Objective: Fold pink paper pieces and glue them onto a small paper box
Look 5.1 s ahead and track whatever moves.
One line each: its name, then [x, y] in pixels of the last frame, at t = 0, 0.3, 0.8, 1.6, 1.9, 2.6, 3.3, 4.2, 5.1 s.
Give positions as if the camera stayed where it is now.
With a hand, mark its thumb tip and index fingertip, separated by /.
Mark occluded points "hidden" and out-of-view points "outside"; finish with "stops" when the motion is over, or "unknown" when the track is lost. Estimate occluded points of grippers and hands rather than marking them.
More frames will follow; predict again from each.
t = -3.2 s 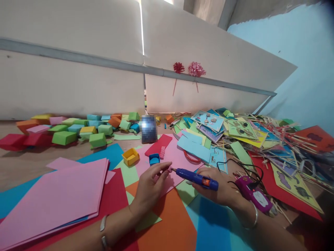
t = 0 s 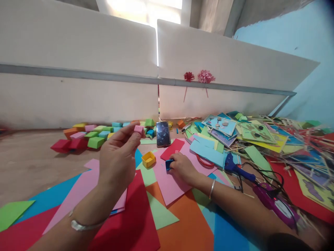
small blue paper box: [170, 165] [173, 153] [181, 148] [181, 150] [180, 150] [182, 149] [183, 149] [183, 149] [181, 173]
small folded pink paper piece: [138, 130] [149, 134] [167, 147] [165, 148] [165, 151] [166, 154] [168, 151] [169, 155] hidden
left hand: [143, 129]/[138, 122] [153, 133]/[150, 128] [164, 149]/[169, 142] [161, 153]/[171, 146] [161, 155]/[169, 141] [167, 159]/[169, 150] [167, 157]/[178, 154] [169, 162]/[181, 159] [158, 147]/[156, 141]
right hand: [167, 171]/[170, 169] [173, 157]/[171, 158] [179, 157]/[174, 158] [176, 159]/[168, 159] [175, 160]/[168, 160] [174, 160]/[167, 153] [174, 161]/[168, 156] [174, 161]/[167, 157] [178, 184]/[179, 178]

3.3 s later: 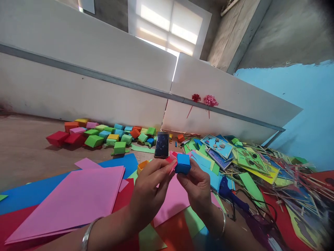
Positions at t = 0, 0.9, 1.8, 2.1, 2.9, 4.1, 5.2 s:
small blue paper box: [183, 164] [182, 164] [172, 191] [174, 192] [174, 192] [182, 188] [192, 190]
small folded pink paper piece: [174, 163] [173, 167] hidden hidden [179, 188] [182, 185] [192, 187]
left hand: [172, 169]/[182, 168] [173, 174]/[185, 173] [164, 157]/[163, 151] [170, 166]/[171, 163] [182, 169]/[179, 171] [185, 191]/[178, 182] [198, 196]/[192, 194]
right hand: [177, 174]/[172, 168] [178, 174]/[172, 168] [170, 202]/[172, 195] [187, 192]/[187, 185] [232, 194]/[229, 191] [187, 192]/[183, 182] [195, 195]/[191, 184]

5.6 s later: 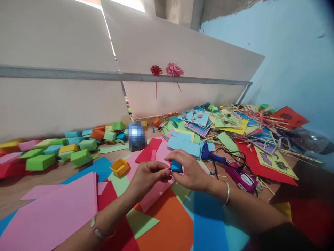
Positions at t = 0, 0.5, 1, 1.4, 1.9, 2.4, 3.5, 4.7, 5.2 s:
blue hot glue gun: [208, 154] [208, 154] [208, 154] [208, 154] [208, 154] [208, 154] [208, 154] [205, 151] [218, 134]
small blue paper box: [176, 166] [178, 163] [176, 167] [175, 167] [175, 164] [172, 167] [192, 171] stops
small folded pink paper piece: [154, 155] [154, 155] [154, 155] [154, 155] hidden hidden [156, 157] [157, 158] [163, 163]
left hand: [173, 171]/[170, 171] [167, 164]/[163, 162] [167, 166]/[165, 164] [164, 166]/[159, 167] [165, 161]/[160, 155] [163, 158]/[159, 156] [154, 160]/[154, 164] [159, 160]/[155, 156] [164, 163]/[166, 159]
right hand: [174, 170]/[165, 164] [178, 168]/[167, 161] [175, 173]/[165, 166] [174, 173]/[166, 166] [176, 167]/[163, 152] [171, 169]/[159, 154] [211, 151]/[206, 146] [216, 159]/[211, 152] [219, 142]/[221, 130]

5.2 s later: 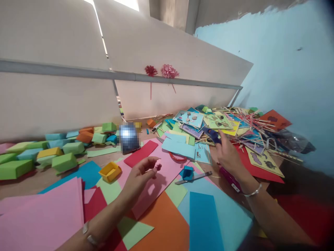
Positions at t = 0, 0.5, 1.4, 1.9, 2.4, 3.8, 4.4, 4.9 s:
blue hot glue gun: [212, 135] [182, 158] [183, 158] [182, 160] [182, 161] [206, 137] [202, 153] [202, 153]
small folded pink paper piece: [158, 165] [153, 159] [155, 160] [156, 161] [155, 160] [155, 161] [159, 165] [168, 168]
left hand: [159, 166]/[160, 161] [153, 160]/[153, 158] [154, 161]/[154, 157] [155, 161]/[156, 157] [156, 163]/[156, 158] [155, 162]/[152, 158] [160, 166]/[154, 163] [172, 184]/[175, 183]
right hand: [214, 143]/[216, 131] [180, 170]/[175, 164] [181, 169]/[173, 156] [179, 172]/[172, 157] [180, 170]/[174, 155] [207, 145]/[208, 137] [190, 168]/[186, 166] [178, 177]/[175, 163]

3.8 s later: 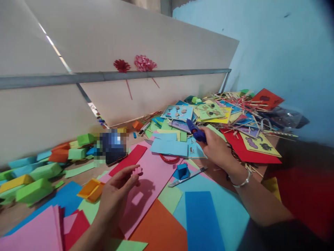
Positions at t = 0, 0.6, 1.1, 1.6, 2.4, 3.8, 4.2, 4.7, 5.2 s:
blue hot glue gun: [196, 132] [195, 149] stops
small blue paper box: [182, 172] [179, 172] [171, 180] [157, 177] [156, 170] [145, 180] [147, 179] [154, 183] [154, 185]
small folded pink paper piece: [138, 171] [143, 175] [152, 178] [162, 181] [140, 173] hidden hidden hidden hidden
left hand: [139, 172]/[138, 167] [146, 176]/[140, 172] [161, 194]/[163, 193] [159, 192]/[164, 190] [142, 174]/[137, 171] [139, 178]/[146, 175] [141, 178]/[145, 176] [146, 180]/[152, 179] [147, 181]/[152, 178]
right hand: [197, 140]/[198, 131] [183, 168]/[179, 167] [170, 181]/[164, 167] [167, 182]/[161, 176] [156, 175]/[151, 163] [147, 183]/[143, 171] [151, 179]/[144, 173] [157, 183]/[143, 178] [156, 183]/[141, 182]

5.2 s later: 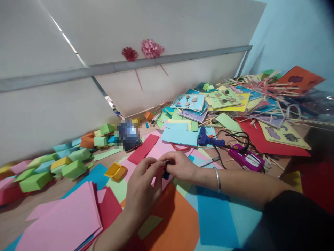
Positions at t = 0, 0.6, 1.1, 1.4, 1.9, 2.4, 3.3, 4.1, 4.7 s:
small folded pink paper piece: hidden hidden [163, 174] [166, 170] [167, 167] [167, 167] [161, 164] [165, 160] hidden
left hand: [160, 167]/[164, 164] [157, 169]/[165, 161] [162, 169]/[165, 162] [154, 170]/[149, 158] [139, 156]/[133, 151] [168, 173]/[169, 158] [167, 171]/[165, 166] [161, 171]/[163, 158] [135, 162]/[128, 160]
right hand: [168, 169]/[155, 168] [167, 170]/[160, 166] [165, 171]/[161, 164] [164, 169]/[161, 160] [167, 166]/[162, 149] [167, 166]/[163, 141] [171, 159]/[167, 161] [188, 133]/[195, 135] [212, 143]/[209, 140]

